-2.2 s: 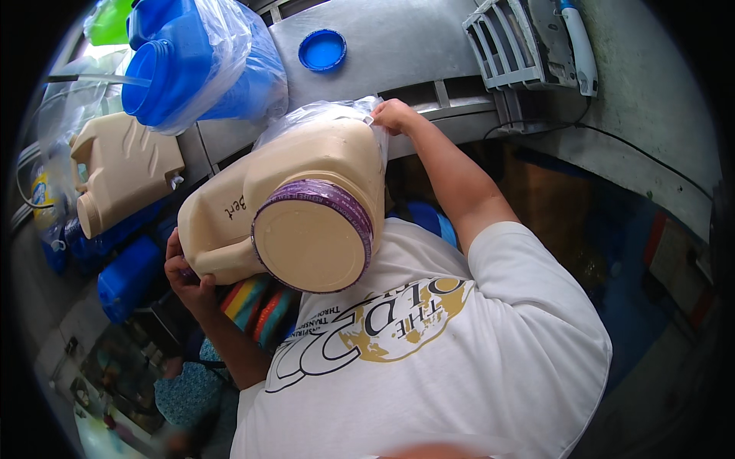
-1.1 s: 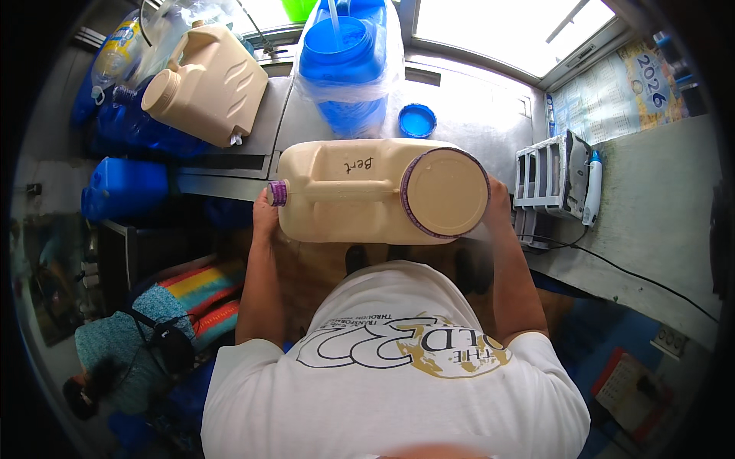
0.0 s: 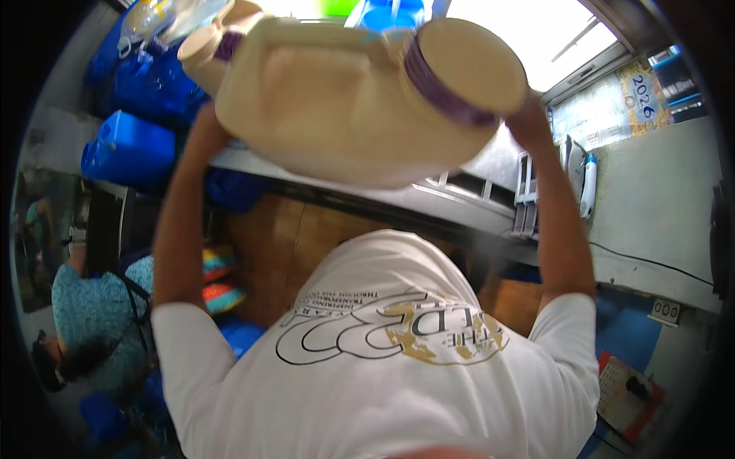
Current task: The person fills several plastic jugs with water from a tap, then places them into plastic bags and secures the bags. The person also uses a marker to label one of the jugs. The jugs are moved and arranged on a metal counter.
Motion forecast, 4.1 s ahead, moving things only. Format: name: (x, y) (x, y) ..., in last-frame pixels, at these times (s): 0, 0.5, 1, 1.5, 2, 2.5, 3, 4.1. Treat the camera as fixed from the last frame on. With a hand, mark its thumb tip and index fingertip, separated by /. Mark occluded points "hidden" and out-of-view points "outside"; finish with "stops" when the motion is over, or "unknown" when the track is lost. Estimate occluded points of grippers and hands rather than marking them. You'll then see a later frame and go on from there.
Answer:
beige jug with purple cap seals: (362, 103) (261, 98) (291, 134) (296, 135) (260, 194) (266, 179) (256, 139) (271, 130)
clear plastic bag: hidden (262, 104) (271, 120) (274, 121) (244, 203) (253, 188) (242, 142) (242, 138)
left hand: (233, 111)/(235, 104) (128, 66)/(132, 48) (189, 35)/(197, 5) (250, 118)/(252, 99) unknown
right hand: (502, 90)/(499, 92) (479, 0)/(480, 8) (342, 25)/(355, 26) (356, 58)/(345, 62) (354, 140)/(345, 150) (343, 126)/(344, 120) (434, 100)/(433, 95) (414, 70)/(421, 57)

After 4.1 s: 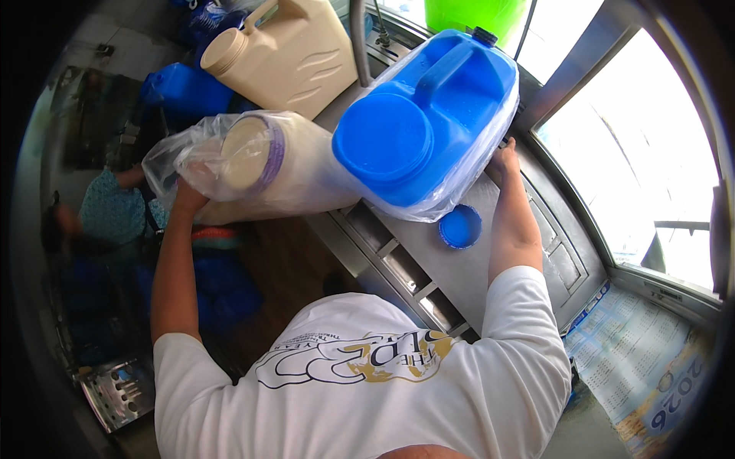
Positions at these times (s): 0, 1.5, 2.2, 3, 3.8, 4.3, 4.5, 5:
beige jug with purple cap seals: (273, 166) (371, 142) (298, 141) (245, 151) (253, 130) (302, 138) (317, 150) (330, 129)
clear plastic bag: (241, 166) (305, 204) (310, 203) (291, 250) (252, 232) (222, 234) (230, 245) (206, 285)
left hand: (212, 175)/(209, 158) (270, 160)/(281, 157) (283, 173)/(293, 175) (287, 261)/(285, 249) (263, 274)/(263, 265) (201, 255)/(196, 249) (198, 261)/(194, 255) (212, 321)/(210, 306)
right hand: (493, 150)/(514, 138) (368, 195)/(380, 189) (221, 138)/(225, 116) (194, 106)/(210, 104) (184, 88)/(223, 69) (267, 79)/(269, 88) (281, 80)/(280, 89) (305, 57)/(304, 63)

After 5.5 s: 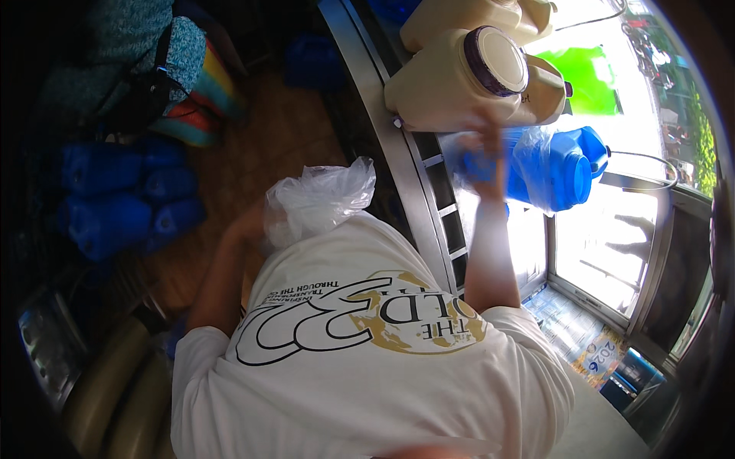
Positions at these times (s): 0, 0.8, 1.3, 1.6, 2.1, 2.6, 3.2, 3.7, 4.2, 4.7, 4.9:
clear plastic bag: (319, 201) (192, 197) (164, 193) (152, 182) (142, 178) (114, 209) (98, 205) (73, 196) (51, 187) hidden hidden
left hand: (291, 221)/(300, 197) (174, 237)/(180, 217) (124, 246)/(130, 218) (126, 210)/(137, 194) (109, 194)/(120, 184) (91, 213)/(100, 204) (67, 203)/(80, 189) (35, 199)/(54, 163) unknown
right hand: (467, 139)/(482, 109) (180, 220)/(180, 195) (149, 208)/(157, 190) (133, 198)/(133, 185) (115, 168)/(124, 161) (88, 200)/(91, 199) (63, 199)/(65, 194) (43, 214)/(35, 205) unknown

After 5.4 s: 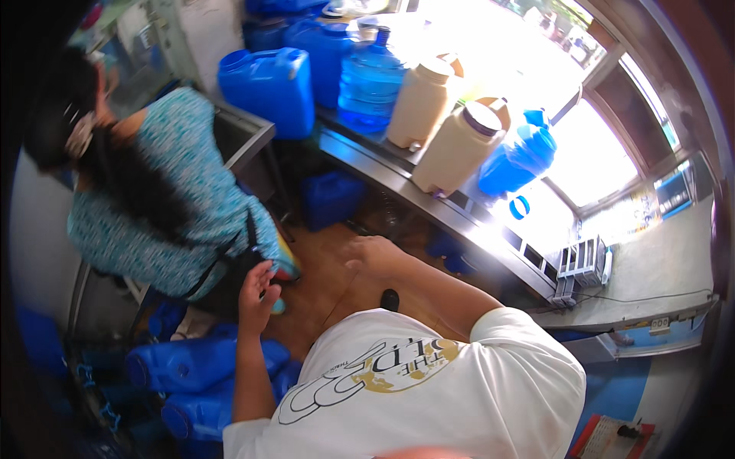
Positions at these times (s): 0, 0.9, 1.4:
left hand: (277, 287)/(267, 264) (345, 35)/(334, 29) (351, 10)/(348, 12)
right hand: (353, 270)/(348, 256) (484, 253)/(487, 252) (520, 188)/(522, 188)

